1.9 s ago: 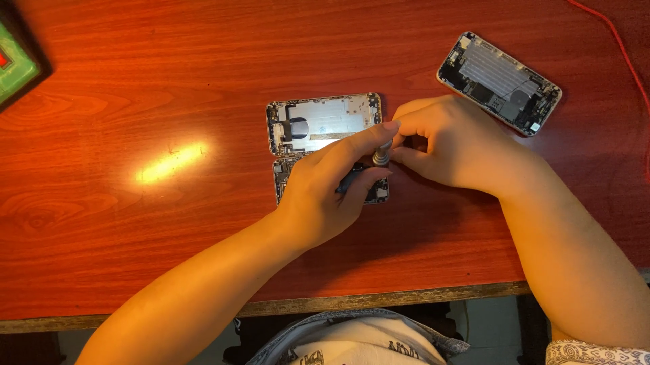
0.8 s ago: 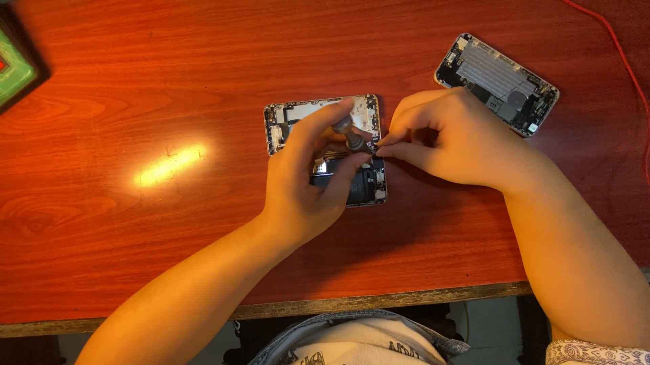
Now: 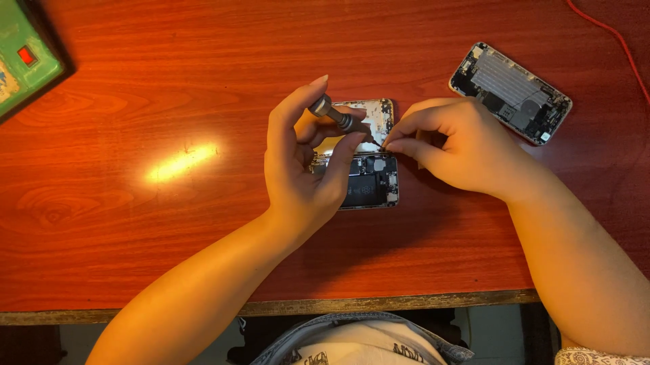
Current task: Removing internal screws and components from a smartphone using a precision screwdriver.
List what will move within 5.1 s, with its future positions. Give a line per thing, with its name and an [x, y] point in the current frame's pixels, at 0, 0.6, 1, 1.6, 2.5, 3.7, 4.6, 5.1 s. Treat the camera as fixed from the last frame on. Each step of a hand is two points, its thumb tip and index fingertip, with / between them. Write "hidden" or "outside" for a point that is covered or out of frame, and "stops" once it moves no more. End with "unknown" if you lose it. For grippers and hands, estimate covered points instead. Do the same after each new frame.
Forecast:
silver precision screwdriver: [347, 123] [353, 128] [355, 133] [357, 137] hidden [398, 166] stops
left hand: [359, 136]/[325, 88] [363, 141]/[336, 96] [365, 145]/[336, 107] [370, 151]/[346, 102] [397, 185]/[427, 179] [389, 181]/[405, 141] [388, 179]/[406, 140] [391, 178]/[404, 135]
right hand: [389, 144]/[389, 149] [380, 155]/[384, 152] [382, 159]/[385, 152] [404, 128]/[404, 131] [406, 167]/[403, 162] [409, 157]/[418, 170] [408, 160]/[418, 170] [407, 159]/[412, 170]

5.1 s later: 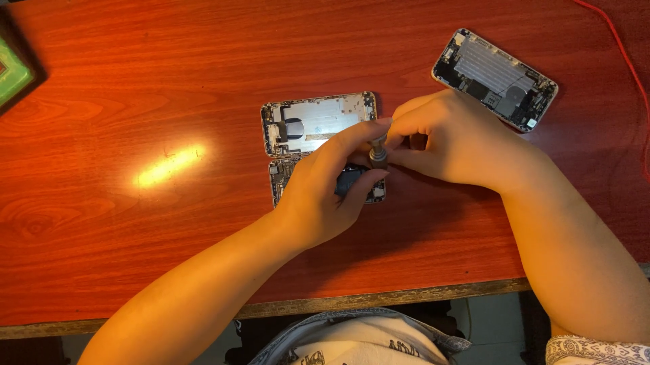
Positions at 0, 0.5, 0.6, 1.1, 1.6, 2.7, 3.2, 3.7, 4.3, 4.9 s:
silver precision screwdriver: [378, 155] [333, 119] [336, 120] [327, 117] [360, 139] hidden hidden [338, 138] [335, 130] [325, 130]
left hand: [375, 173]/[383, 128] [348, 138]/[314, 85] [350, 142]/[319, 86] [343, 138]/[305, 83] [362, 159]/[357, 107] [347, 207]/[396, 197] [357, 194]/[397, 182] [346, 152]/[320, 101] [347, 146]/[316, 98] [340, 147]/[294, 107]
right hand: [392, 153]/[397, 163] [369, 153]/[367, 152] [365, 158]/[366, 153] [382, 131]/[382, 134] [381, 144]/[387, 146] [389, 156]/[391, 163] [384, 161]/[392, 163] [379, 157]/[386, 157] [369, 163]/[370, 163] [370, 145]/[374, 142]

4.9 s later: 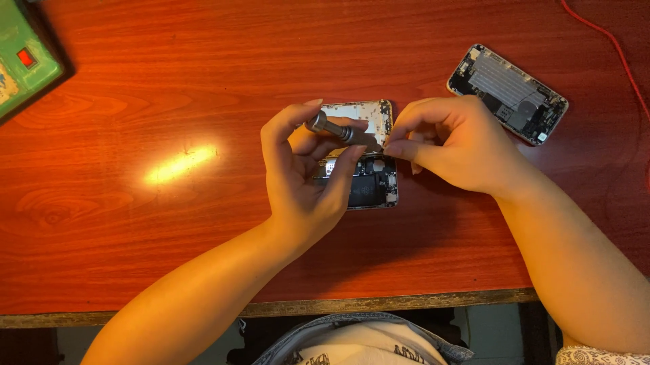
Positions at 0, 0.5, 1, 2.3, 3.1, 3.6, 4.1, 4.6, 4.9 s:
silver precision screwdriver: [346, 134] [340, 133] [334, 129] [390, 180] [390, 178] [390, 178] [339, 133] [293, 109] [246, 72]
left hand: [358, 151]/[319, 110] [349, 150]/[309, 117] [343, 144]/[299, 109] [388, 191]/[401, 160] [374, 224]/[431, 222] [379, 192]/[400, 153] [352, 149]/[317, 101] [313, 126]/[244, 82] [261, 80]/[196, 47]
right hand: [384, 151]/[389, 149] [385, 153]/[387, 151] [389, 139]/[390, 147] [400, 157]/[401, 165] [394, 163]/[397, 165] [403, 160]/[400, 167] [383, 158]/[391, 159] [376, 142]/[375, 145] [395, 114]/[399, 108]

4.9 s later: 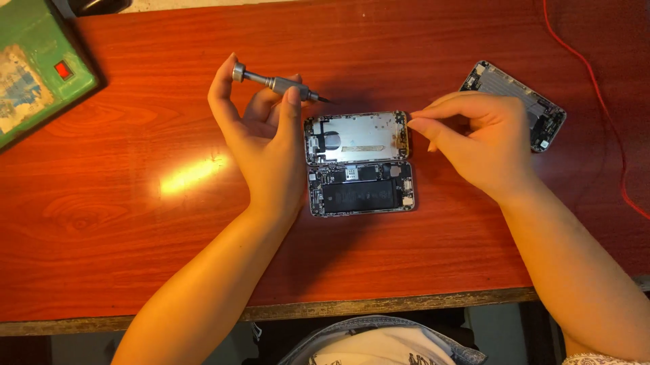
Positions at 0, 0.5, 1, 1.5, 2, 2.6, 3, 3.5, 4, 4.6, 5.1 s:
silver precision screwdriver: [279, 85] [270, 81] [277, 82] [299, 79] [339, 102] [346, 104] [349, 106] [352, 108] [356, 112] [360, 115] [361, 117]
left hand: [293, 92]/[235, 63] [279, 83]/[227, 62] [286, 85]/[239, 62] [314, 90]/[271, 43] [348, 121]/[331, 67] [357, 122]/[333, 68] [362, 123]/[335, 70] [362, 124]/[337, 72] [365, 129]/[345, 79] [367, 133]/[355, 82] [368, 135]/[357, 84]
right hand: [412, 123]/[415, 118] [365, 137]/[369, 132] [354, 145]/[360, 138] [383, 109]/[386, 117] [395, 107]/[396, 111] [368, 153]/[371, 139] [368, 150]/[372, 142] [367, 146]/[371, 143] [368, 146]/[371, 148] [369, 151]/[372, 152] [367, 154]/[377, 151]

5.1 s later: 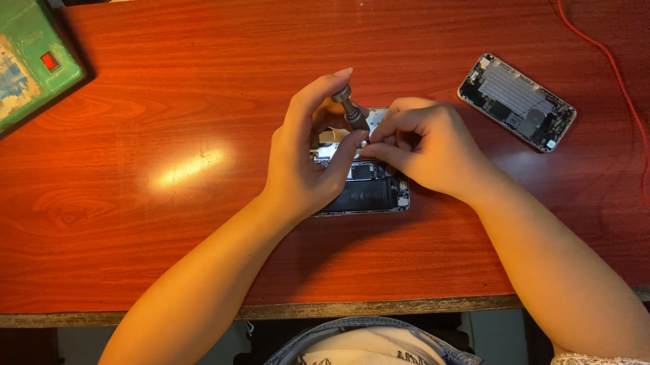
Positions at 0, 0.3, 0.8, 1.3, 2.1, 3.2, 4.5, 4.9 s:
silver precision screwdriver: [352, 114] [353, 116] [374, 139] [382, 146] [391, 165] hidden [336, 102] [333, 99]
left hand: [360, 133]/[346, 79] [361, 135]/[347, 82] [375, 157]/[379, 110] [382, 166]/[385, 119] [408, 171]/[402, 153] [395, 163]/[406, 177] [344, 122]/[327, 64] [344, 117]/[323, 60]
right hand: [361, 152]/[372, 149] [360, 156]/[368, 149] [396, 161]/[440, 164] [392, 163]/[438, 162] [399, 160]/[434, 165] [409, 167]/[432, 172] [376, 172]/[426, 167] [373, 164]/[418, 162]

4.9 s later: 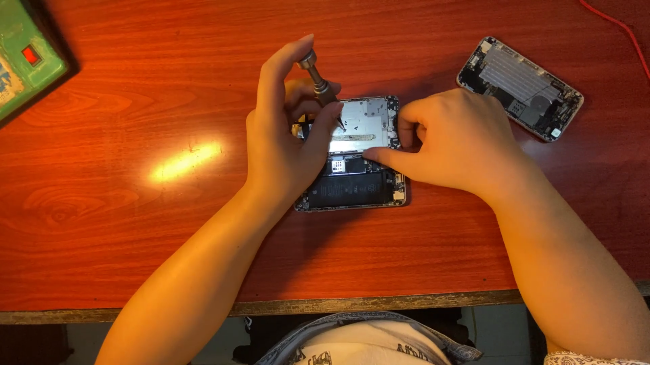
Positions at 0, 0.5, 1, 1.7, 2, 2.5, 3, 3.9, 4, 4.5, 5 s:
silver precision screwdriver: [322, 88] [328, 92] [329, 94] [334, 97] [333, 97] [321, 91] [333, 106] [393, 145] [395, 148] hidden hidden
left hand: [335, 107]/[309, 46] [332, 114]/[317, 55] [335, 114]/[317, 57] [343, 115]/[322, 60] [343, 117]/[321, 61] [339, 109]/[297, 51] [355, 123]/[305, 66] [396, 164]/[394, 116] [394, 168]/[395, 118] [395, 160]/[431, 174] [439, 172]/[432, 165]
right hand: [368, 155]/[415, 153] [346, 140]/[354, 125] [349, 139]/[356, 129] [350, 134]/[354, 127] [348, 135]/[353, 126] [366, 118]/[371, 112] [396, 154]/[438, 158] [404, 155]/[435, 156] [406, 155]/[432, 156] [399, 155]/[428, 158] [426, 150]/[434, 161]

